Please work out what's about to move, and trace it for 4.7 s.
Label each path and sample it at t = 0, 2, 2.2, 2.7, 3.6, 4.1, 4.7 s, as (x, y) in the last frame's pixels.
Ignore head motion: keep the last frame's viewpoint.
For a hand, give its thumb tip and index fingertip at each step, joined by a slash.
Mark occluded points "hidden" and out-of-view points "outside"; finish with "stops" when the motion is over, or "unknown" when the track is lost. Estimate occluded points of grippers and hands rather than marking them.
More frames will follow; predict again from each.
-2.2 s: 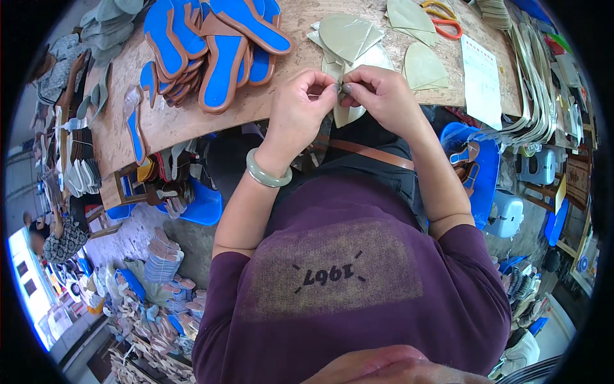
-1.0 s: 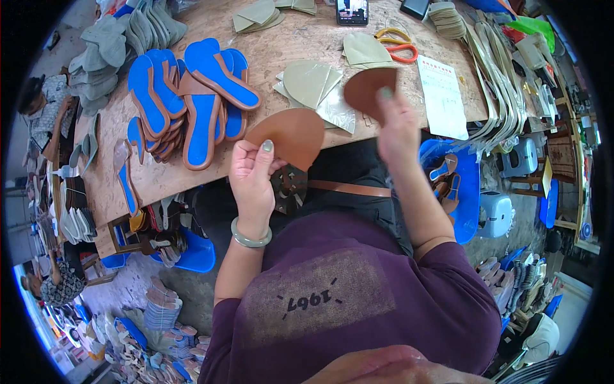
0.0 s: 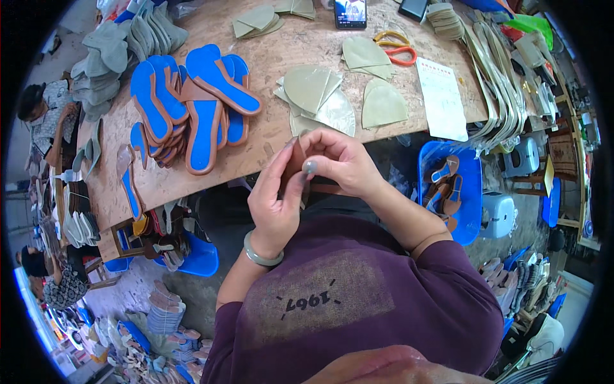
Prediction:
brown and beige toe piece: (298, 168) (340, 145) (302, 141) (350, 97) (367, 51) stops
beige rounded toe piece: (307, 86) (307, 86) (307, 86) (307, 86) (304, 87) (303, 142) (312, 156)
left hand: (305, 174)/(293, 148) (324, 155)/(330, 142) (274, 134)/(282, 127) (310, 149)/(304, 126) (294, 132)/(299, 122) (299, 154)/(303, 130) (303, 172)/(320, 144)
right hand: (304, 164)/(301, 154) (332, 166)/(330, 167) (371, 158)/(373, 165) (370, 98)/(366, 85) (311, 109)/(310, 98) (318, 157)/(317, 147) (330, 158)/(320, 158)

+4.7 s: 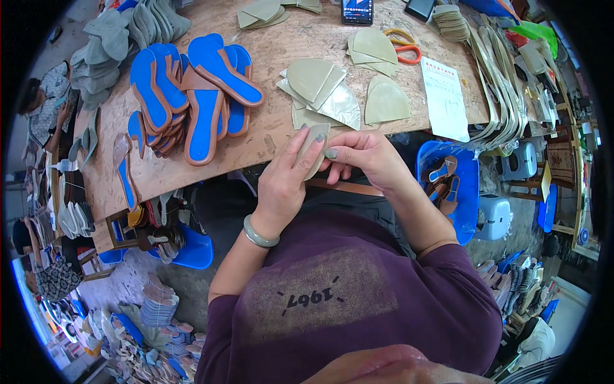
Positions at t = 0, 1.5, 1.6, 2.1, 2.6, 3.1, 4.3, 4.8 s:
beige rounded toe piece: (315, 149) (315, 140) (316, 140) (311, 150) (315, 155) (245, 123) (337, 149) (318, 150)
clear plastic backing film: hidden hidden hidden hidden (320, 167) (382, 159) hidden hidden
left hand: (303, 166)/(323, 138) (306, 160)/(315, 129) (309, 161)/(316, 130) (297, 146)/(307, 139) (303, 150)/(306, 141) (213, 123)/(213, 112) (306, 127)/(307, 120) (286, 130)/(316, 113)
right hand: (332, 151)/(322, 152) (325, 144)/(318, 149) (325, 144)/(318, 149) (321, 156)/(318, 154) (331, 151)/(339, 151) (389, 155)/(393, 162) (356, 146)/(366, 129) (330, 136)/(333, 124)

